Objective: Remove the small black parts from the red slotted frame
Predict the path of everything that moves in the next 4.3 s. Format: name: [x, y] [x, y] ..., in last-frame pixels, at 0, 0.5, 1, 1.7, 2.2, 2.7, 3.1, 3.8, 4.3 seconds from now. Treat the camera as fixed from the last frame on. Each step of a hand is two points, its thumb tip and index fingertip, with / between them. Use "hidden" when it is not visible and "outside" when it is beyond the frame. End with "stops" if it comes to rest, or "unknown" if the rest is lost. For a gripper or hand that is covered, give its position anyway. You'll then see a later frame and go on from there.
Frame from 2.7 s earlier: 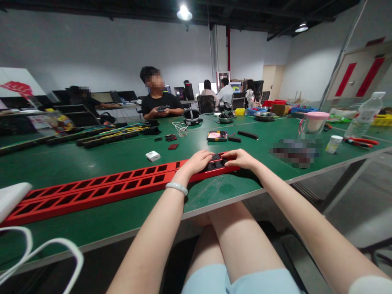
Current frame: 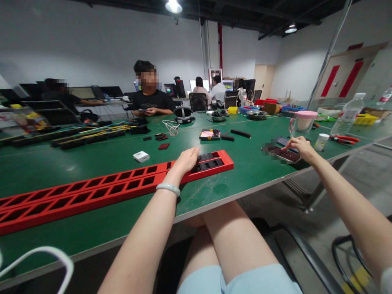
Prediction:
bunch of small black parts: [209, 160] [209, 160] [209, 160] [201, 163] [193, 163] [194, 164] [194, 165] [203, 155] [210, 147]
left hand: [198, 149]/[201, 152] [198, 149]/[200, 152] [197, 149]/[200, 152] [195, 148]/[198, 151] [189, 145]/[192, 149] [184, 144]/[189, 150] [184, 145]/[190, 151] [220, 161]/[206, 153] [223, 159]/[204, 155]
right hand: [291, 145]/[286, 148] [284, 145]/[280, 149] [291, 142]/[285, 144] [203, 159]/[217, 157] [193, 168]/[206, 160] [191, 165]/[200, 162] [187, 154]/[200, 152] [198, 151]/[207, 146] [298, 135]/[291, 138]

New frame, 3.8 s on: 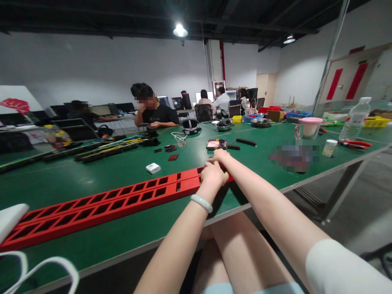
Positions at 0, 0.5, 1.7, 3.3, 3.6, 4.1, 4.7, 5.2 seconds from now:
bunch of small black parts: [212, 164] [218, 156] [218, 156] [212, 158] [213, 157] stops
left hand: [228, 170]/[214, 162] [231, 167]/[212, 164] [230, 166]/[221, 168] [212, 154]/[203, 154] [211, 156]/[203, 160] [211, 153]/[202, 160] [205, 155]/[203, 159] [208, 155]/[203, 159]
right hand: [207, 160]/[215, 155] [304, 141]/[298, 145] [308, 156]/[302, 157] [216, 156]/[216, 156] [216, 152]/[217, 150] [317, 150]/[311, 152] [317, 152]/[311, 152] [280, 146]/[277, 150]

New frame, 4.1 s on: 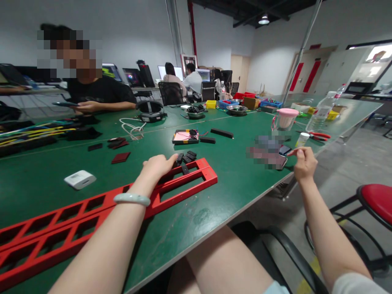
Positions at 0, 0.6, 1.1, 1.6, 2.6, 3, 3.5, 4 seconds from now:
bunch of small black parts: [186, 159] [186, 159] [186, 159] [186, 159] [175, 163] [176, 163] stops
left hand: [178, 155]/[167, 164] [171, 158]/[168, 163] [174, 158]/[168, 164] [173, 159]/[169, 163] [164, 167]/[166, 156] [167, 164]/[166, 155] [168, 165]/[169, 158] [172, 165]/[174, 156]
right hand: [301, 152]/[294, 153] [300, 153]/[292, 153] [262, 145]/[258, 150] [240, 142]/[237, 142] [186, 160]/[184, 158] [187, 159]/[185, 158] [186, 158]/[185, 157] [185, 160]/[179, 156]

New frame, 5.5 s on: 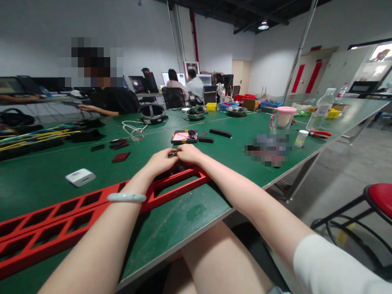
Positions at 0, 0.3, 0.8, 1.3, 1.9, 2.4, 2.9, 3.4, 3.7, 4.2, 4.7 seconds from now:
small black part: hidden hidden hidden hidden hidden [180, 149] [179, 141] [186, 142] [188, 142] hidden hidden
left hand: [180, 157]/[180, 152] [177, 155]/[176, 149] [175, 153]/[172, 154] [176, 149]/[177, 150] [170, 154]/[170, 154] [163, 160]/[167, 155] [167, 157]/[170, 148] [176, 172]/[188, 169] [181, 170]/[187, 169] [176, 155]/[176, 151] [159, 164]/[157, 159]
right hand: [179, 153]/[177, 155] [178, 153]/[174, 151] [178, 155]/[174, 153] [177, 156]/[173, 153] [182, 158]/[178, 157] [181, 154]/[177, 149] [179, 145]/[176, 135] [180, 148]/[181, 138] [182, 148]/[183, 139] unknown

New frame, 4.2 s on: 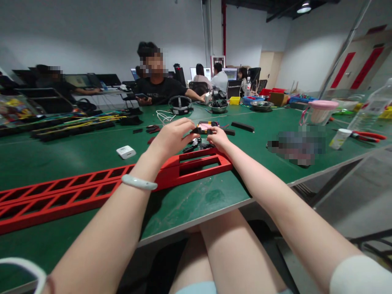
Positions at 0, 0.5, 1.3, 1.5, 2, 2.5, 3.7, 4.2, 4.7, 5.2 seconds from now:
left hand: [199, 138]/[199, 134] [183, 146]/[181, 142] [170, 146]/[172, 140] [170, 144]/[170, 140] [175, 145]/[172, 144] [176, 147]/[174, 146] [180, 149]/[177, 148] [181, 149]/[178, 149] stops

